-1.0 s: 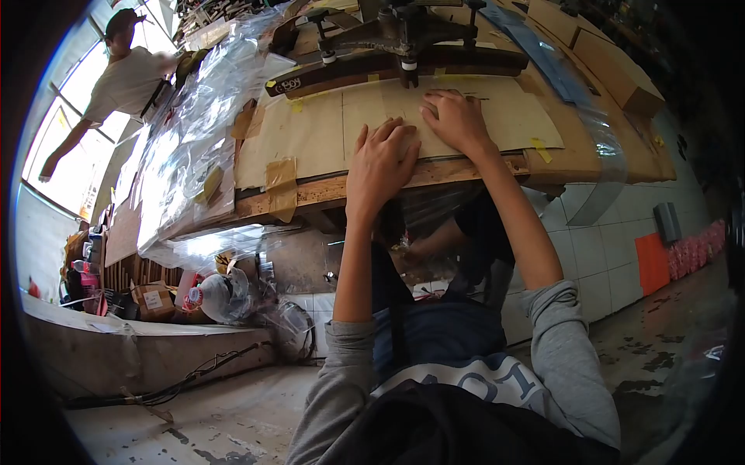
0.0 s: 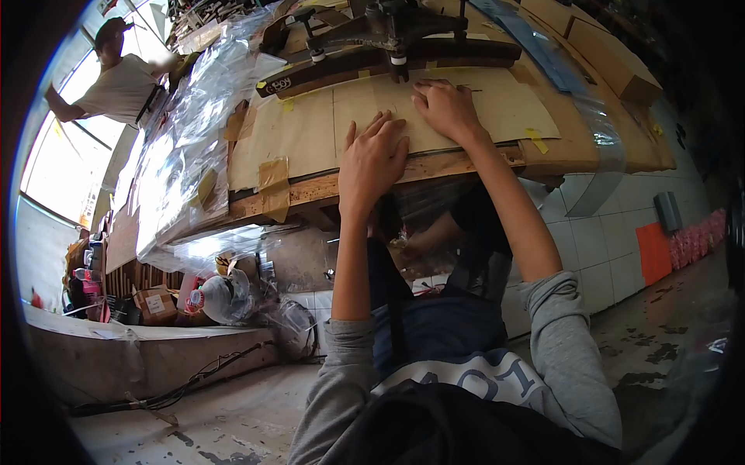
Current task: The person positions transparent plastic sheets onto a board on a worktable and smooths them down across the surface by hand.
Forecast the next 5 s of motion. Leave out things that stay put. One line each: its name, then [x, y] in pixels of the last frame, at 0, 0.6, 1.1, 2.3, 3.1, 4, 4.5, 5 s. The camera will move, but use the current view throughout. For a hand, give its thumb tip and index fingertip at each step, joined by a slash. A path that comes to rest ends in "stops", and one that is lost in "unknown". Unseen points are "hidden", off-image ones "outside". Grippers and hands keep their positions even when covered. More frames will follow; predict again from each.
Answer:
right hand: [416, 98]/[418, 90] [416, 101]/[419, 90] [425, 128]/[430, 108] [428, 127]/[433, 111] [428, 122]/[431, 107] [426, 114]/[428, 98] stops

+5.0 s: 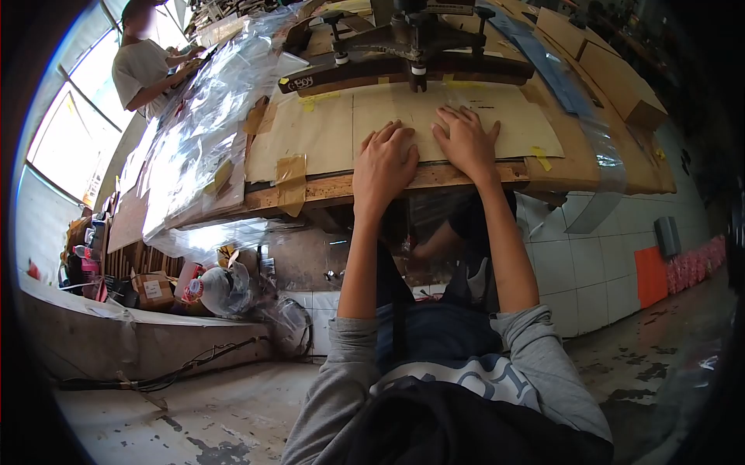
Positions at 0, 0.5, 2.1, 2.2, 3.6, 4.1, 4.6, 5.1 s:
transparent plastic sheet: [428, 169] [428, 170] [429, 165] [429, 164] [435, 166] [443, 172] [449, 195] [446, 211]
left hand: [412, 147]/[408, 130] [410, 146]/[408, 132] [407, 147]/[405, 132] [407, 147]/[405, 132] [401, 171]/[401, 158] [436, 216]/[435, 219] [437, 257]/[436, 261] [420, 301]/[416, 303]
right hand: [435, 128]/[442, 111] [436, 127]/[444, 110] [441, 129]/[448, 115] [441, 129]/[448, 115] [440, 129]/[448, 115] [441, 127]/[447, 113] [451, 122]/[455, 108] [452, 122]/[454, 120]

